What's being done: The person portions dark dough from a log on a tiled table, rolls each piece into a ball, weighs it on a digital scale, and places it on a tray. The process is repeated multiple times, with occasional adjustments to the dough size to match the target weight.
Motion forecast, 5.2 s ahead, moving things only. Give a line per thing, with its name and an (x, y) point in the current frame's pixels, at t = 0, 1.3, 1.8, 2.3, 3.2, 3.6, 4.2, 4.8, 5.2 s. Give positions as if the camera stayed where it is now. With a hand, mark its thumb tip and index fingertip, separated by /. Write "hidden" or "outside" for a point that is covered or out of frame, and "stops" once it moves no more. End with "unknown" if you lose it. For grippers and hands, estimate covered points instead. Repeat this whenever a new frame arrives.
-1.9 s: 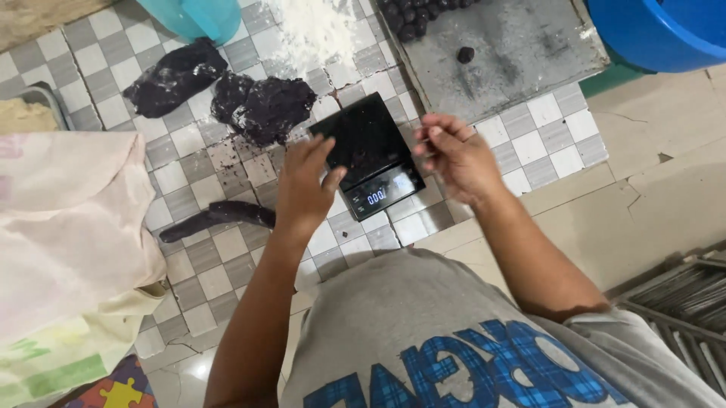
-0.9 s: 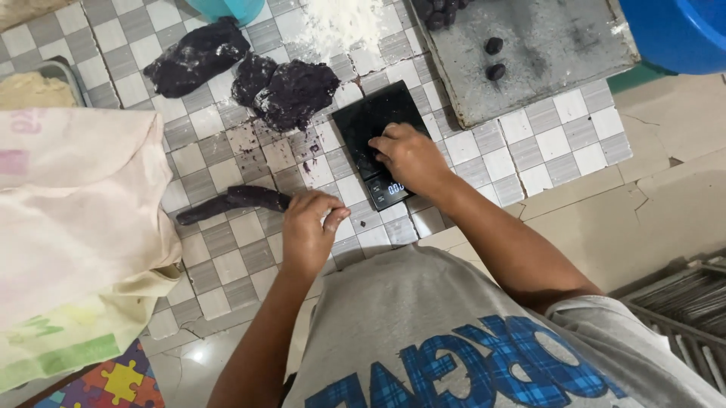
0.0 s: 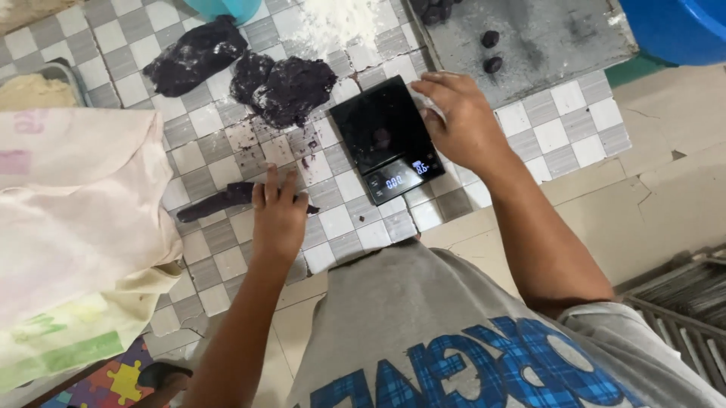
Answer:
dark dough log: (240, 194) (270, 197) (270, 197) (270, 197) (245, 194) (238, 198) stops
small dark dough ball: hidden hidden hidden hidden hidden hidden (360, 198) (394, 138) (394, 138)
left hand: (299, 211)/(300, 201) (384, 112)/(454, 80) (370, 152)/(450, 102) (393, 141)/(445, 79) (302, 221)/(306, 207) (302, 224)/(302, 224) (368, 223)/(362, 223) (321, 201)/(321, 185) (338, 186)/(329, 181)
right hand: (427, 110)/(411, 88) (444, 165)/(441, 121) (419, 232)/(435, 193) (511, 59)/(428, 86) (417, 148)/(398, 116) (403, 165)/(387, 147) (368, 212)/(358, 197) (426, 123)/(418, 108) (442, 102)/(431, 87)

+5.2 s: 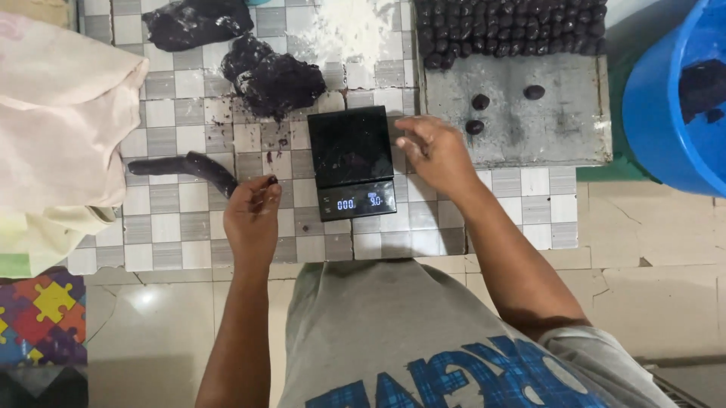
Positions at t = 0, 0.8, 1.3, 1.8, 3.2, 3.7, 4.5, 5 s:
dark dough log: (189, 164) (189, 164) (189, 164) (189, 164) (180, 163) (184, 162) (152, 181) (152, 181)
small dark dough ball: (355, 159) hidden hidden (325, 154) (348, 144) (348, 144) (333, 166) hidden
left hand: (275, 186)/(268, 178) (225, 187)/(218, 177) (208, 194)/(208, 183) (247, 189)/(244, 184) (233, 208)/(232, 189) (232, 217)/(229, 213) (268, 172)/(257, 159) (295, 166)/(372, 162)
right hand: (399, 142)/(392, 125) (286, 227)/(287, 229) (347, 141)/(339, 116) (329, 150)/(327, 122) (386, 145)/(387, 120) (365, 151)/(365, 129) (335, 168)/(324, 136) (304, 187)/(315, 110)

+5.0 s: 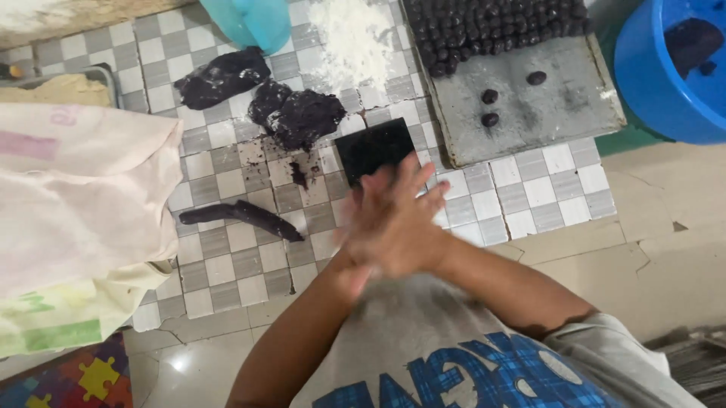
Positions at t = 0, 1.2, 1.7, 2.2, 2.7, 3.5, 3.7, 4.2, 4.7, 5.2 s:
dark dough log: (242, 211) (243, 207) (252, 224) (266, 228) (267, 228) (272, 228) (267, 227) stops
small dark dough ball: hidden hidden hidden (332, 230) (383, 167) (378, 169) (378, 169) (378, 170) (356, 194) (379, 179)
small dark dough piece: hidden hidden hidden hidden hidden hidden (320, 224) (308, 209) (334, 202) (309, 199)
left hand: (356, 175)/(423, 158) (293, 238)/(290, 223) (314, 252)/(310, 245) (318, 239)/(312, 215) (331, 252)/(321, 232) (339, 261)/(334, 251) (314, 235)/(320, 225) (313, 217)/(306, 210) (359, 197)/(354, 192) (318, 206)/(309, 183)
right hand: (381, 184)/(378, 115) (435, 183)/(438, 157) (377, 227)/(371, 199) (309, 241)/(312, 230) (371, 168)/(361, 149) (415, 156)/(414, 135) (413, 157)/(412, 136) (385, 178)/(374, 149) (354, 201)/(350, 185) (386, 176)/(383, 152)

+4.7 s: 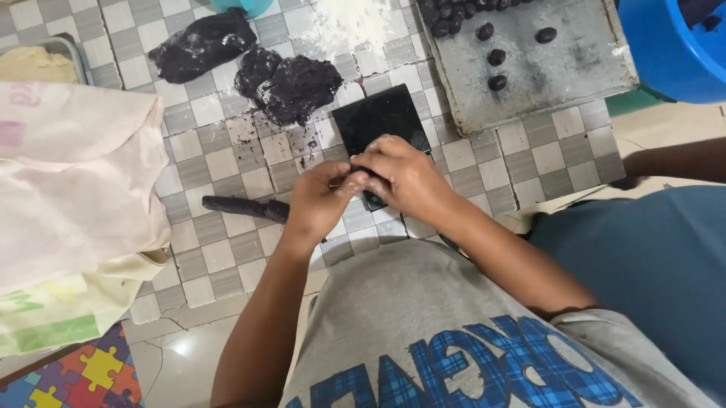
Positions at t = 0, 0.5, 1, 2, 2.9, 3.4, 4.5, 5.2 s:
small dark dough ball: (362, 171) (384, 154) (403, 140) (399, 151) hidden hidden hidden (425, 208)
small dark dough piece: (337, 181) (308, 180) (315, 183) hidden hidden hidden hidden hidden
left hand: (364, 174)/(357, 169) (318, 187)/(306, 162) (319, 188)/(312, 178) (367, 149)/(371, 145) (287, 141)/(341, 114) (337, 128)/(306, 160) (388, 189)/(392, 141) (421, 188)/(415, 149)
right hand: (359, 179)/(354, 162) (391, 151)/(387, 124) (414, 137)/(410, 113) (400, 146)/(397, 132) (367, 174)/(353, 139) (333, 239)/(310, 181) (382, 253)/(365, 188) (420, 167)/(404, 180)

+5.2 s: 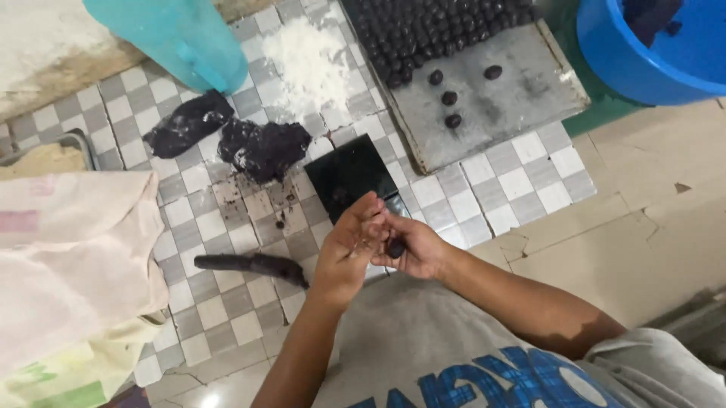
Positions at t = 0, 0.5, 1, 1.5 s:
small dark dough ball: (395, 247) (428, 199) (420, 193) (433, 179)
left hand: (376, 232)/(369, 197) (441, 208)/(426, 194) (375, 197)/(373, 198) (350, 220)/(346, 215)
right hand: (386, 209)/(372, 223) (419, 175)/(405, 154) (416, 195)/(398, 180) (422, 187)/(407, 166)

